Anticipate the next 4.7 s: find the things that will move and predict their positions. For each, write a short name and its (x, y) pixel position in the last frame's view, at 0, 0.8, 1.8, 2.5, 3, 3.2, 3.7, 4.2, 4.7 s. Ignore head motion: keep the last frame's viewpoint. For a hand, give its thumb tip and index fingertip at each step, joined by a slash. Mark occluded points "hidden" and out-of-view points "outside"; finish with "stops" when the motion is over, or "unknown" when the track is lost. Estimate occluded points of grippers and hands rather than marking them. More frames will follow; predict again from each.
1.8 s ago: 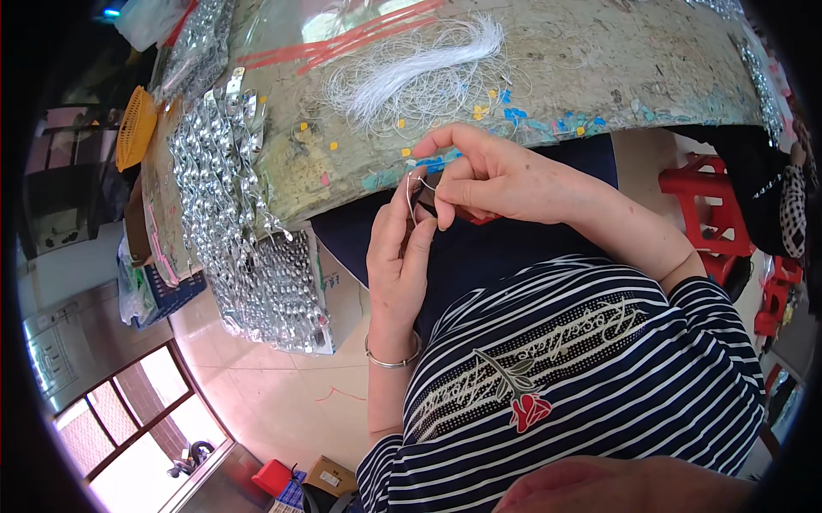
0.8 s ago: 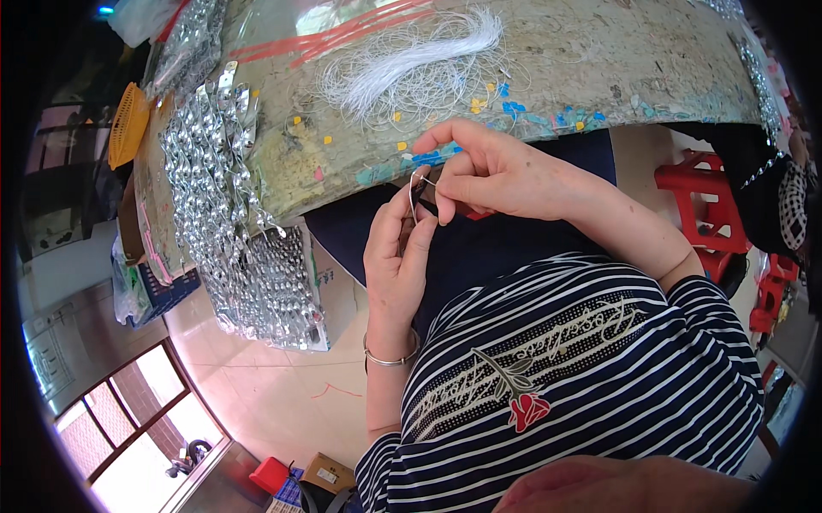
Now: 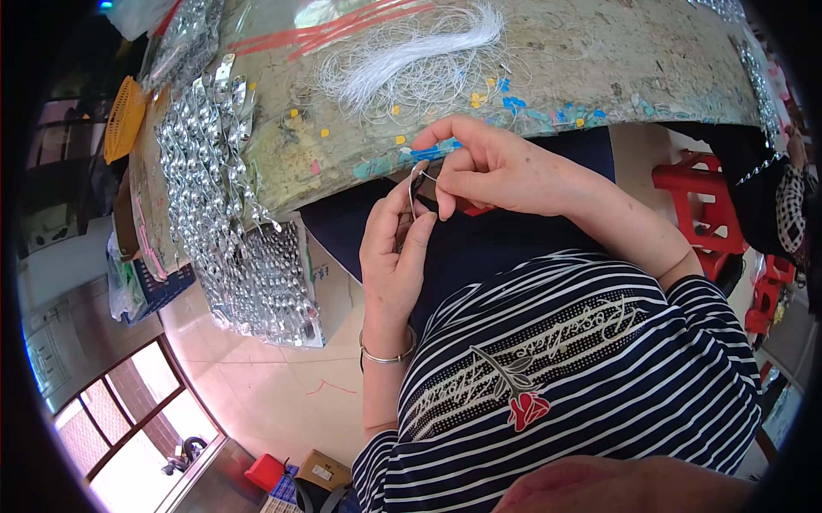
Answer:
twisted silver metal strip: (419, 198) (434, 198) (440, 210) (434, 216) (396, 240) (410, 239) (357, 293) stops
thin white string: (429, 177) (441, 172) (447, 191) (444, 200) (450, 180) (448, 186) (451, 182) (463, 174) (447, 179)
left hand: (429, 219)/(415, 182) (444, 224)/(434, 173) (439, 235)/(440, 195) (434, 210)/(435, 199) (387, 238)/(389, 231) (413, 216)/(416, 207) (431, 208)/(436, 200) (443, 213)/(449, 206) (445, 195)/(452, 185)
right hand: (449, 182)/(420, 152) (455, 177)/(426, 149) (439, 174)/(444, 181) (435, 187)/(437, 192) (515, 123)/(514, 121) (482, 161)/(482, 161) (477, 158)/(479, 155) (481, 137)/(475, 144) (459, 176)/(461, 174)

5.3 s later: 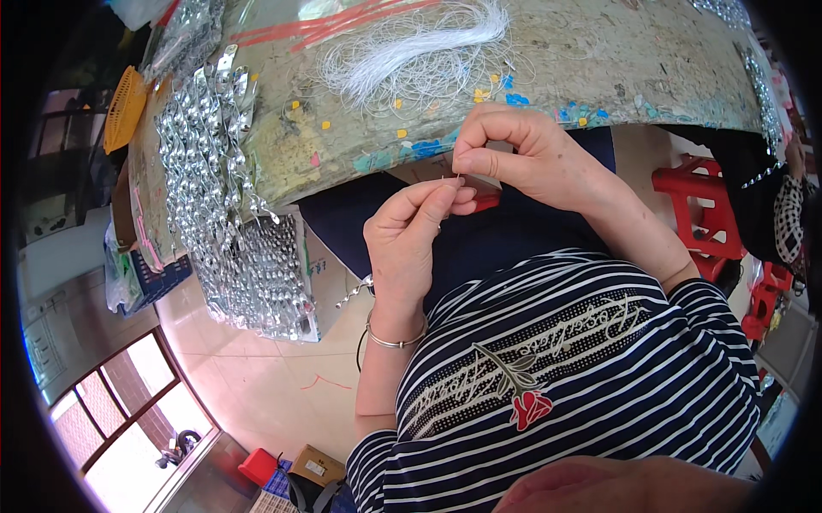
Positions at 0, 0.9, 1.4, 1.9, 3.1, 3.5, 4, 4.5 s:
thin white string: (459, 177) (450, 187) (449, 181) (451, 179) (457, 173) (432, 179) (439, 180) (446, 193)
left hand: (446, 190)/(453, 180) (453, 196)/(460, 186) (448, 193)/(455, 183) (440, 193)/(443, 184) (443, 195)/(443, 186) (433, 195)/(440, 188) (437, 192)/(442, 187) (446, 202)/(451, 197)
right hand: (461, 163)/(470, 166) (461, 180)/(457, 180) (457, 174)/(457, 172) (466, 178)/(448, 172) (478, 161)/(483, 178) (467, 203)/(457, 201) (464, 181)/(467, 177) (444, 179)/(448, 187)

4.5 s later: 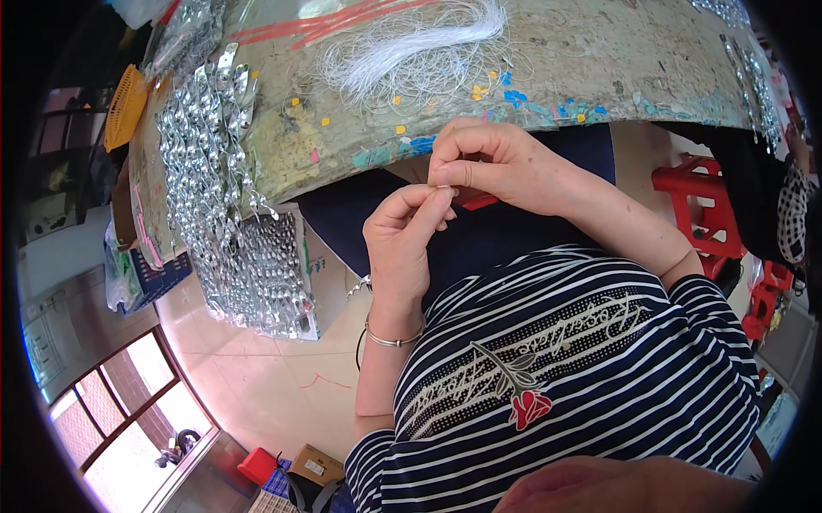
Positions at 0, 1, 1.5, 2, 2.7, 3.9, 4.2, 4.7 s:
twisted silver metal strip: (362, 282) (364, 277) (360, 282) (361, 282) (356, 286) (454, 201) (399, 187) (189, 177)
left hand: (443, 197)/(448, 192) (442, 196)/(440, 188) (433, 193)/(436, 187) (441, 197)/(443, 190) (446, 200)/(446, 191) (427, 258)/(426, 240) (352, 269)/(357, 265) (192, 229)/(182, 219)
right hand: (441, 174)/(445, 181) (456, 185)/(458, 177) (448, 180)/(454, 181) (451, 181)/(456, 186) (456, 182)/(456, 185) (551, 29)/(552, 45) (545, 20)/(540, 34) (503, 83)/(487, 92)

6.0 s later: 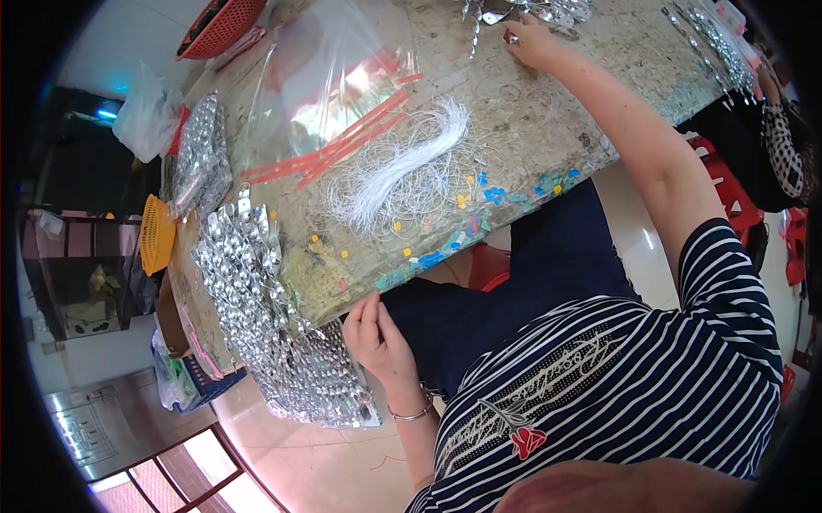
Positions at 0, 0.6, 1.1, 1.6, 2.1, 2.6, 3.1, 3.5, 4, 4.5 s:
twisted silver metal strip: (512, 37) hidden hidden (460, 199) (430, 261) (432, 274) (423, 283) (413, 296) (404, 302) (414, 301)
thin white string: hidden hidden hidden hidden hidden (500, 129) (462, 266) (451, 279) (459, 279) (455, 285)
left hand: (377, 307)/(371, 295) (382, 308)/(379, 296) (390, 309)/(389, 297) (361, 317)/(341, 300) (436, 291)/(433, 265) (437, 295)/(442, 277) (442, 294)/(430, 267) (435, 299)/(437, 291) (432, 301)/(427, 288) (442, 303)/(444, 296)
right hand: (510, 44)/(504, 21) (539, 5)/(547, 5) (547, 12)/(558, 15) (559, 64)/(546, 93) (495, 160)/(487, 153) (509, 126)/(514, 121) (478, 255)/(484, 256) (467, 262)/(474, 262) (474, 274)/(476, 275) (466, 271)/(468, 273)

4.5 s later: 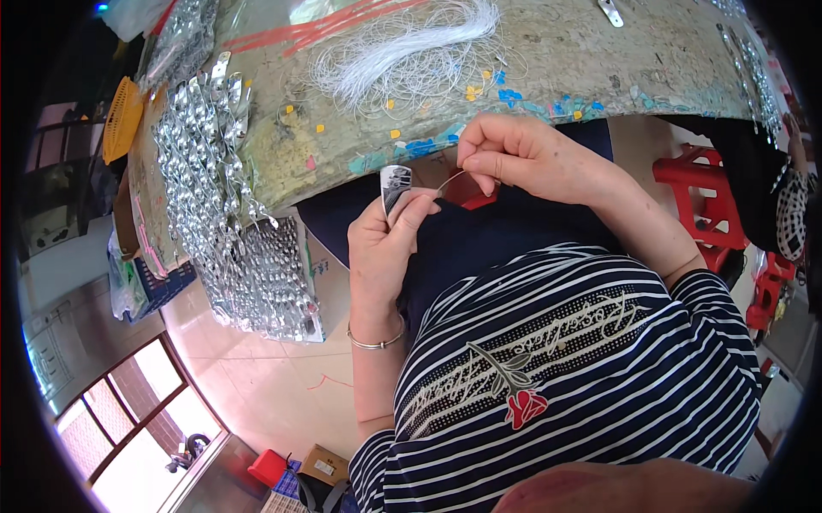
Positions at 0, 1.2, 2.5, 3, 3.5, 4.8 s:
twisted silver metal strip: (394, 191) (408, 188) (415, 174) (431, 182) (435, 183) (445, 212)
thin white string: (450, 180) (444, 197) (428, 157) (435, 159) (441, 161) (443, 183)
left hand: (428, 200)/(431, 192) (434, 199)/(436, 197) (427, 195)/(416, 163) (444, 206)/(430, 167) (445, 210)/(431, 166) (445, 196)/(448, 187)
right hand: (470, 164)/(469, 168) (452, 193)/(456, 198) (450, 161)/(458, 160) (449, 166)/(457, 161) (452, 176)/(452, 152) (437, 173)/(446, 178)

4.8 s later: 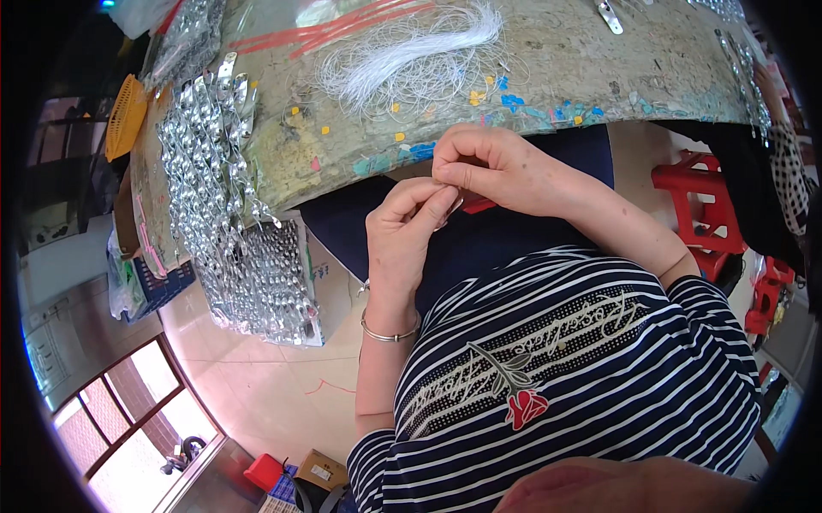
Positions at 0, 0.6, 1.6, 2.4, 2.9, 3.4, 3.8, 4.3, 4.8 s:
twisted silver metal strip: (448, 213) (401, 225) (355, 279) (359, 277) (358, 292) stops
thin white string: (447, 185) (459, 178) (462, 165) (475, 151) (452, 179) (447, 181) (459, 183) (454, 193) (459, 186)
left hand: (449, 197)/(451, 188) (397, 217)/(400, 211) (443, 201)/(448, 194) (456, 206)/(458, 200) (447, 193)/(451, 182) (453, 194)/(456, 185) (455, 201)/(459, 192) (460, 205)/(464, 197) (454, 200)/(458, 185)
right hand: (442, 175)/(450, 180) (515, 142)/(515, 145) (480, 137)/(478, 136) (496, 89)/(481, 104) (465, 168)/(461, 173) (461, 181)/(456, 177) (463, 170)/(461, 173) (465, 189)/(461, 189) (461, 170)/(471, 174)

